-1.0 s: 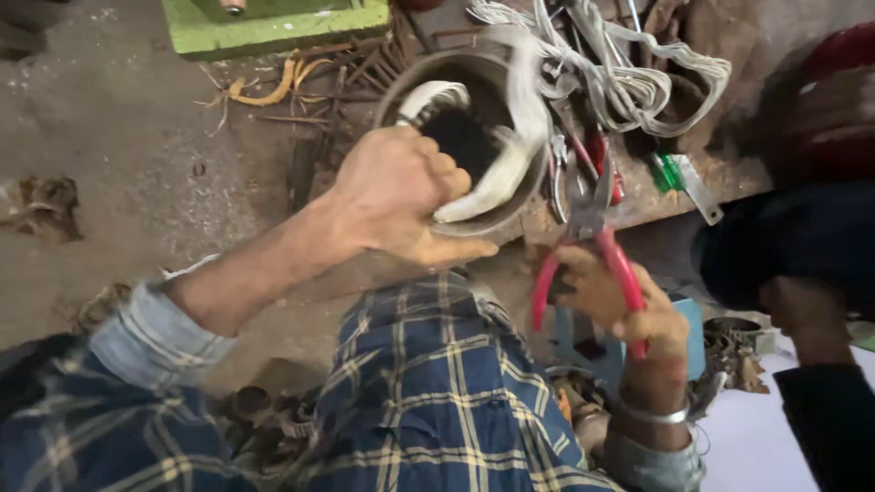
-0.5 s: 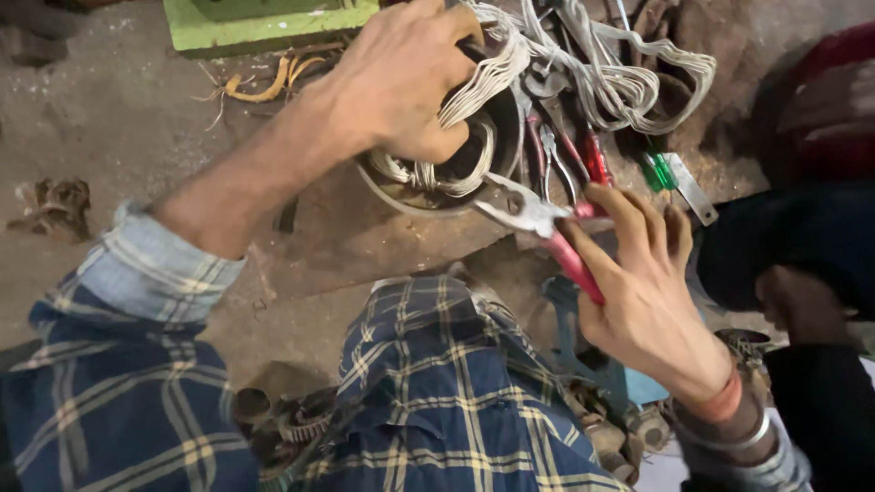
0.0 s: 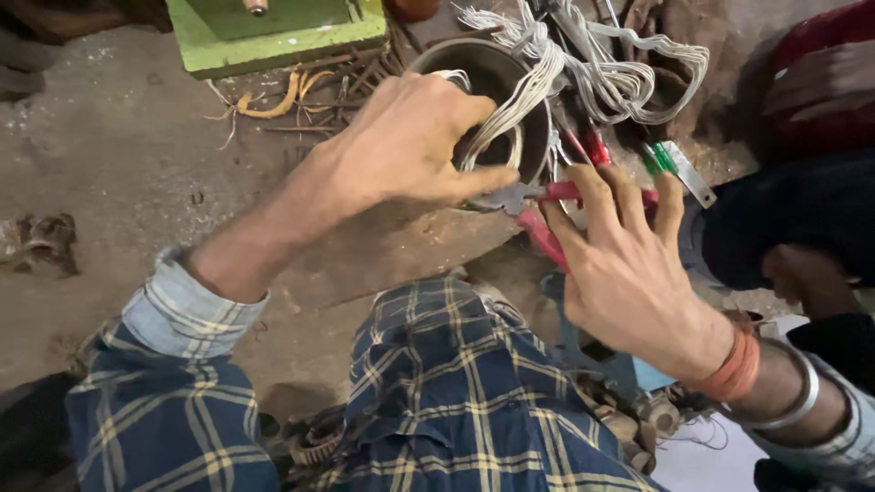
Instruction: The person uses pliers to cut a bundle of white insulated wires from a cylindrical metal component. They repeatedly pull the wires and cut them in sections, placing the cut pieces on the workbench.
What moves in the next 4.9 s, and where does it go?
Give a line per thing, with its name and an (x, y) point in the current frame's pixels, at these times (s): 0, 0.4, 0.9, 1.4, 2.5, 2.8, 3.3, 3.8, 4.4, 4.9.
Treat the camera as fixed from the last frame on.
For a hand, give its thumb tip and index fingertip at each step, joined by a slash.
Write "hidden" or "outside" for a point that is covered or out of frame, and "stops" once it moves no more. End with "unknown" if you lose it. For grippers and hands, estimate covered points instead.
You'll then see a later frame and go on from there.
red-handled pliers: (540, 208) (517, 228) (518, 243) (528, 271) (555, 301) (544, 310) (535, 223) (527, 223) (513, 211) (504, 211)
cylindrical metal motor housing: (472, 123) (477, 125) (478, 143) (475, 150) (472, 147) (469, 136) (471, 143) (468, 136) (463, 145) (465, 143)
white wire coil bundle: (509, 112) (537, 98) (539, 119) (545, 158) (545, 232) (556, 278) (524, 124) (541, 139) (518, 120) (528, 124)
left hand: (500, 161)/(466, 135) (493, 138)/(502, 92) (507, 161)/(515, 124) (508, 188)/(493, 128) (542, 100)/(510, 116) (531, 94)/(496, 106) (514, 198)/(511, 93) (490, 199)/(508, 108) (477, 163)/(483, 124) (493, 151)/(498, 110)
right hand: (574, 272)/(546, 205) (532, 309)/(538, 258) (532, 320)/(521, 270) (560, 350)/(540, 323) (588, 334)/(570, 334) (533, 305)/(525, 301) (566, 277)/(540, 261) (568, 289)/(558, 229) (553, 264)/(555, 219) (556, 269)/(581, 208)

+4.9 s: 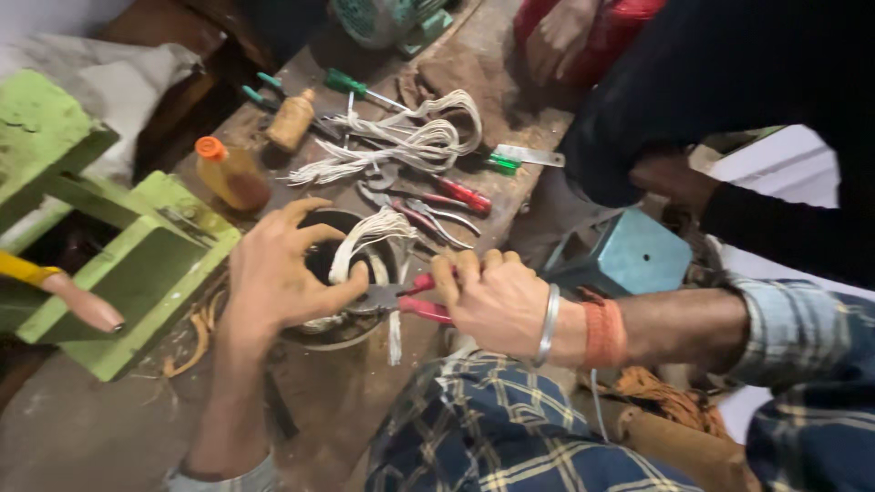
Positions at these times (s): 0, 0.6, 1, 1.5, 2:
red-handled pliers: (402, 297) (406, 301) (426, 309) (478, 331) (426, 304)
cylindrical metal motor housing: (335, 277) (342, 282) (350, 289) stops
white wire coil bundle: (366, 232) (378, 230) (384, 235) (414, 265) (389, 242)
left hand: (357, 268)/(340, 239) (362, 269)/(341, 246) (372, 274)/(346, 263) (383, 293)/(354, 298) (363, 280)/(346, 262)
right hand: (470, 305)/(449, 253) (489, 330)/(472, 302) (507, 324)/(478, 290) (509, 320)/(494, 309) (489, 296)/(474, 291)

